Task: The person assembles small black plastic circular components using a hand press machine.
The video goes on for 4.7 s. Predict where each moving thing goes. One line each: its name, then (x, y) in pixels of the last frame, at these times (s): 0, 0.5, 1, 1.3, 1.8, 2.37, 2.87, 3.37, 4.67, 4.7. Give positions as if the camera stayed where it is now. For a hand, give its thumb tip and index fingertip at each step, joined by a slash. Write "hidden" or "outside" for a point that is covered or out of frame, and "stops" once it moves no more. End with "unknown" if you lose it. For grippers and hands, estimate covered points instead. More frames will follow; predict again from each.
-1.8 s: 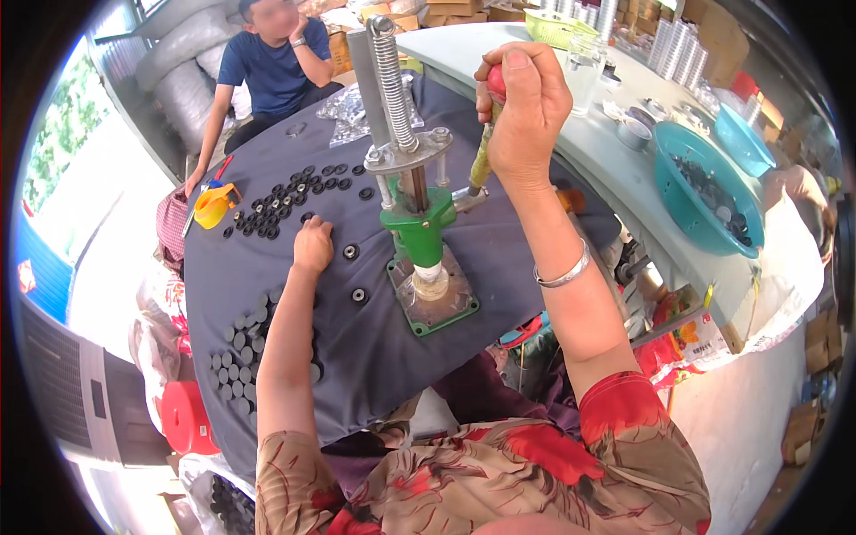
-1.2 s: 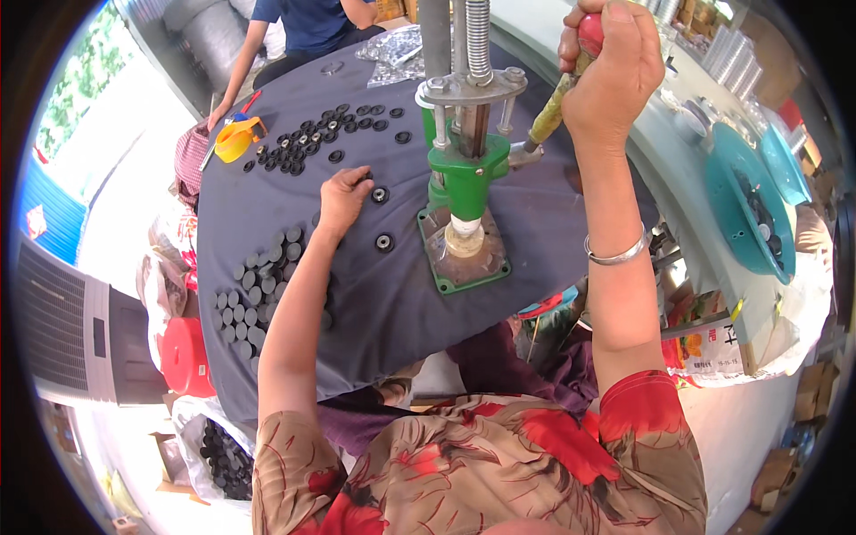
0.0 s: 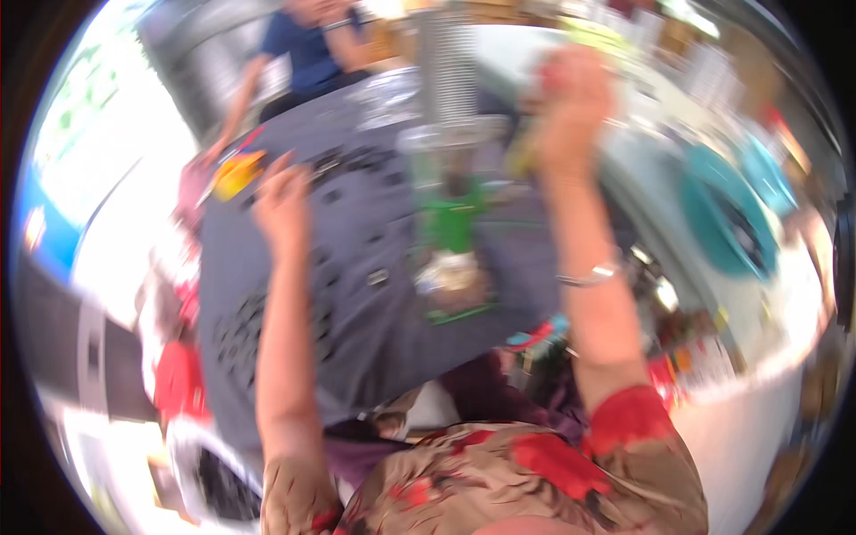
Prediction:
press lever with red knob: (527, 144) (525, 146) (523, 148) (522, 149) (510, 151) stops
left hand: (300, 175)/(302, 172) (308, 205)/(312, 205) (288, 218)/(292, 215) (301, 201)/(306, 195) (293, 209)/(298, 203) (291, 214)/(288, 214) (281, 218)/(288, 222) (294, 217)/(298, 220) (248, 212)/(252, 212) (248, 212)/(253, 213)
right hand: (562, 59)/(541, 74) (520, 50)/(514, 58) (501, 47)/(495, 58) (560, 51)/(537, 60) (548, 47)/(524, 55) (547, 52)/(523, 54) (548, 48)/(525, 57) (545, 52)/(525, 62) (566, 40)/(541, 50) (564, 40)/(540, 50)

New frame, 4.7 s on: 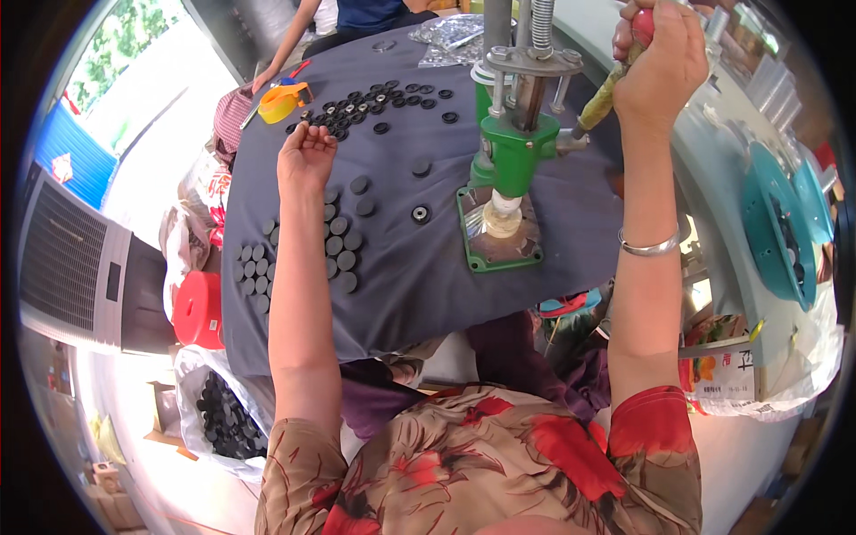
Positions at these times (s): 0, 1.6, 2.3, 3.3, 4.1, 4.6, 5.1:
black plastic cap: (420, 167) (420, 167) (424, 165) hidden (419, 158) (482, 200) (499, 214)
left hand: (300, 123)/(305, 123) (193, 183)/(199, 183) (425, 171)/(422, 146) (452, 137)/(443, 111) (415, 167)/(418, 147) (477, 216)/(467, 167) (504, 222)/(480, 167)
right hand: (673, 1)/(647, 4) (667, 16)/(650, 12) (675, 2)/(650, 4) (722, 12)/(687, 6) (662, 5)/(636, 7) stops

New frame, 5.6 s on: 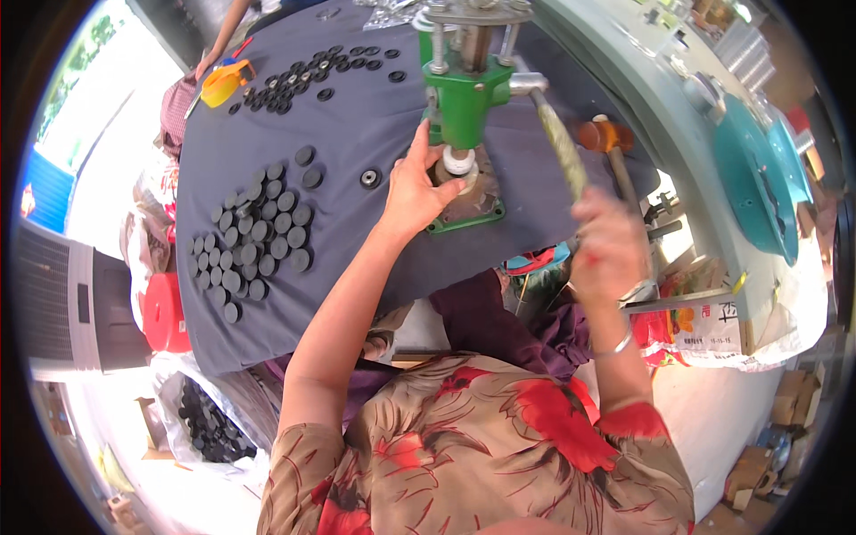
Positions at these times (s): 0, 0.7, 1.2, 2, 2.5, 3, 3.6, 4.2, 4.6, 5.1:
press lever with red knob: (562, 150) (569, 145) (575, 92) (558, 36) (554, 33) (555, 37) (554, 43) (553, 42) (562, 42) (561, 39)
black plastic cap: (452, 171) (452, 164) (428, 156) hidden hidden hidden hidden hidden hidden hidden
black plastic cap: (325, 95) (325, 95) (325, 95) (324, 103) (342, 118) (364, 135) (371, 177) (375, 177) stops
left hand: (461, 184)/(426, 119) (456, 175)/(428, 119) (437, 171)/(406, 125) (320, 102)/(323, 90) (355, 129)/(361, 125) (368, 143)/(369, 126) (372, 185)/(370, 162) (375, 192)/(375, 167) stops
right hand: (600, 249)/(586, 234) (623, 234)/(601, 219) (676, 84)/(643, 75) outside outside outside outside outside outside outside

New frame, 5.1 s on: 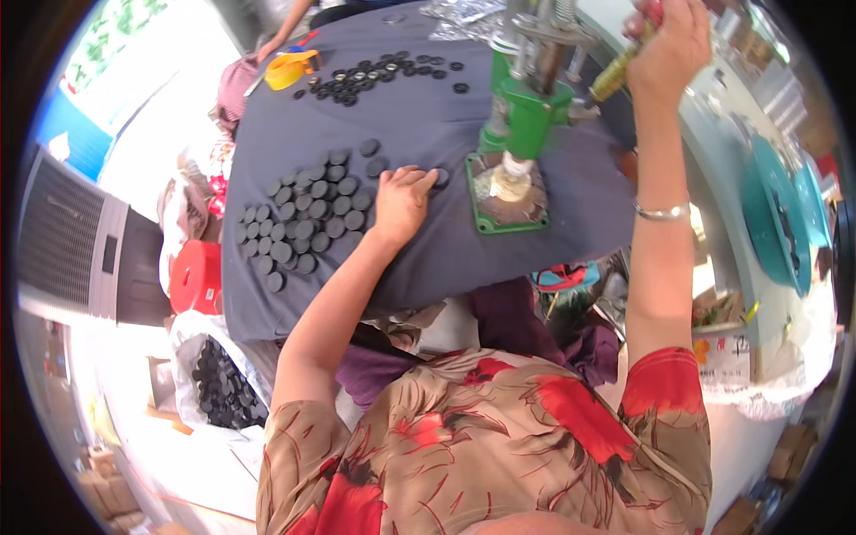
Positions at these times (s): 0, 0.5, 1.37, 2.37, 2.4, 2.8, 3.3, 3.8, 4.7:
press lever with red knob: (615, 72) (614, 73) (611, 76) (618, 160) (623, 152) (627, 136) (629, 139) (611, 70) (656, 84)
black disc with metal insert: (439, 178) (440, 182) (511, 179) (508, 176) (508, 176) (507, 175) (503, 174) hidden hidden
black plastic cap: (439, 177) (440, 181) (510, 178) (508, 176) (507, 176) (506, 175) (502, 174) hidden hidden
left hand: (429, 189)/(435, 172) (436, 189)/(439, 165) (510, 191)/(500, 136) (512, 190)/(490, 131) (512, 190)/(490, 131) (512, 188)/(490, 129) (515, 184)/(502, 134) (353, 187)/(345, 165) (347, 78)/(325, 81)
right hand: outside outside outside (659, 224)/(642, 212) (675, 210)/(654, 196) (700, 163)/(678, 150) (693, 169)/(673, 162) outside (735, 48)/(704, 18)

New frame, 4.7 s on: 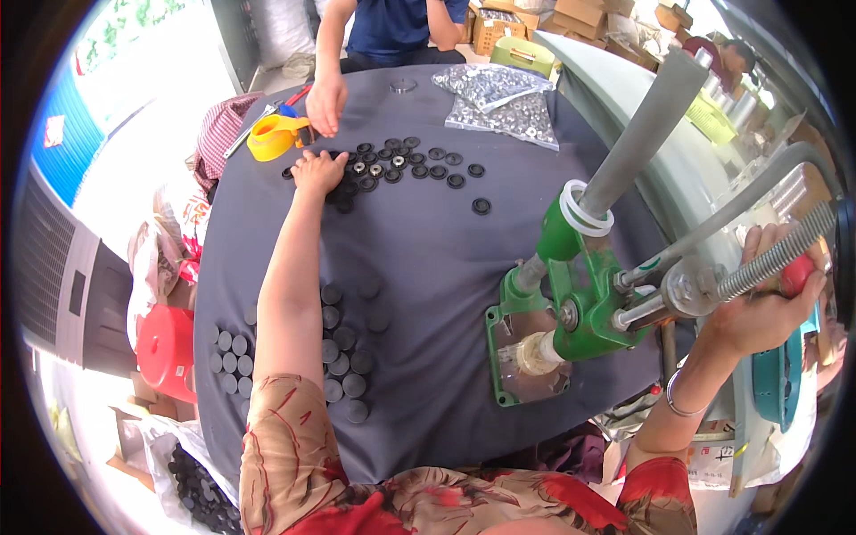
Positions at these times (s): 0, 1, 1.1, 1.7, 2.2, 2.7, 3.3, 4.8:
press lever with red knob: (729, 284) (712, 291) (710, 290) (703, 284) (707, 295) (705, 293) (710, 300) (711, 298)
black disc with metal insert: hidden (406, 179) (409, 185) (430, 227) stops
black plastic cap: hidden (399, 251) (399, 251) (399, 251) (399, 251) (399, 251) (394, 273) hidden
left hand: (346, 156)/(320, 153) (430, 209)/(410, 181) (429, 188)/(404, 164) (445, 252)/(428, 215) (390, 314)/(385, 276) (403, 300)/(409, 276) (418, 307)/(420, 292) (458, 232)/(449, 198)
right hand: (819, 272)/(801, 220) (813, 261)/(792, 215) (810, 259)/(788, 213) (792, 230)/(778, 198) (805, 221)/(788, 204) (807, 221)/(789, 205) (810, 229)/(791, 206) (821, 252)/(800, 216)

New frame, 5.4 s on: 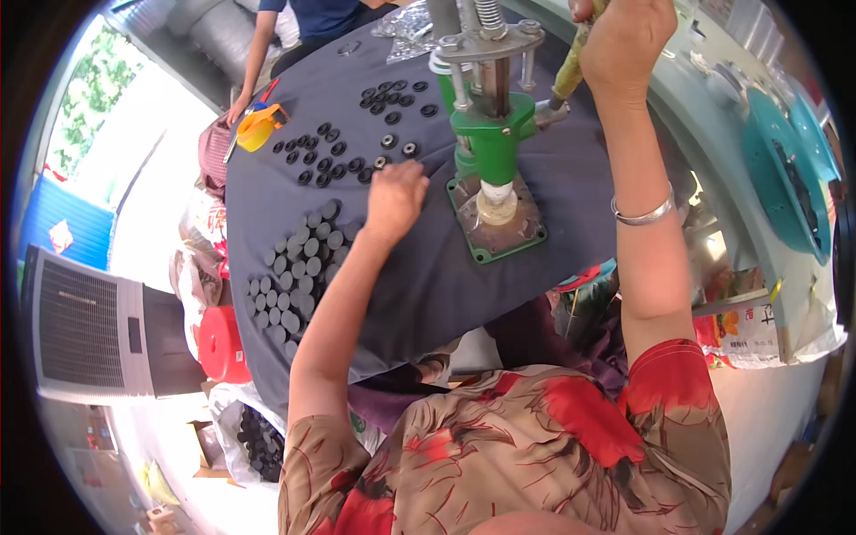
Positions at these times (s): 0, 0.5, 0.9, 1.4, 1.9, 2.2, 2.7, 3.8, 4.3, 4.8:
black disc with metal insert: (411, 192) (411, 192) (411, 192) (411, 192) (411, 192) (411, 192) (411, 192) (411, 192) (411, 192) (423, 207)
black plastic cap: hidden (384, 209) (384, 209) (384, 209) (384, 209) (384, 209) (384, 209) (385, 204) (388, 213) (421, 204)
left hand: (419, 176)/(412, 167) (363, 132)/(340, 115) (409, 139)/(398, 110) (385, 113)/(364, 93) (400, 121)/(388, 94) (392, 97)/(375, 76) (408, 106)/(400, 80) (384, 206)/(385, 188) (389, 221)/(390, 205) (416, 212)/(416, 193)

